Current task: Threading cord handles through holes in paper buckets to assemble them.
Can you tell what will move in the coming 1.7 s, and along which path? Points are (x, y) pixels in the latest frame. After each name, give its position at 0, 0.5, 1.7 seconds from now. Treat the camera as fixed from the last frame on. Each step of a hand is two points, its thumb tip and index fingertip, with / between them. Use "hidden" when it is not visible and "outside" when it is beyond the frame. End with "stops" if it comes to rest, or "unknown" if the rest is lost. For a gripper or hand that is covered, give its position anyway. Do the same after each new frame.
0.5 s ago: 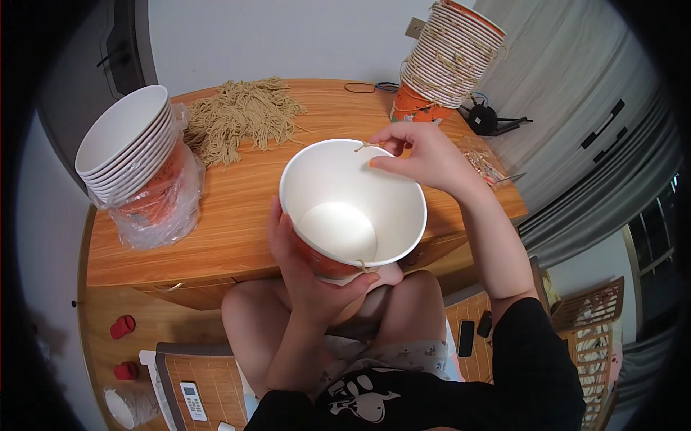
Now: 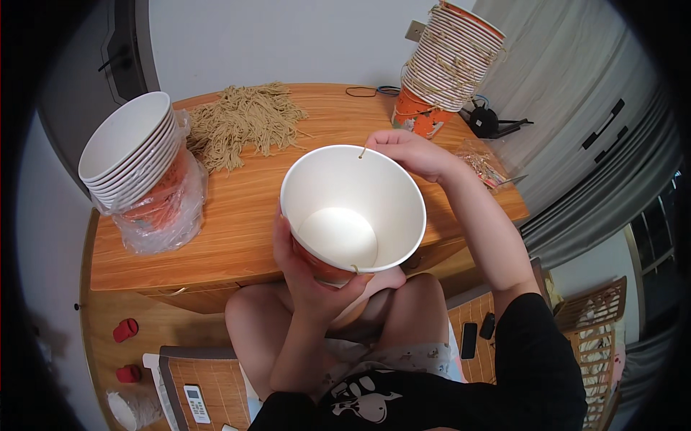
orange paper bucket with cord handle: (352, 213) (360, 221) (464, 15)
left hand: (369, 272)/(278, 220) (309, 270)/(237, 219) (126, 336)/(108, 324)
right hand: (366, 151)/(364, 161) (428, 253)/(424, 242) (475, 15)/(467, 13)

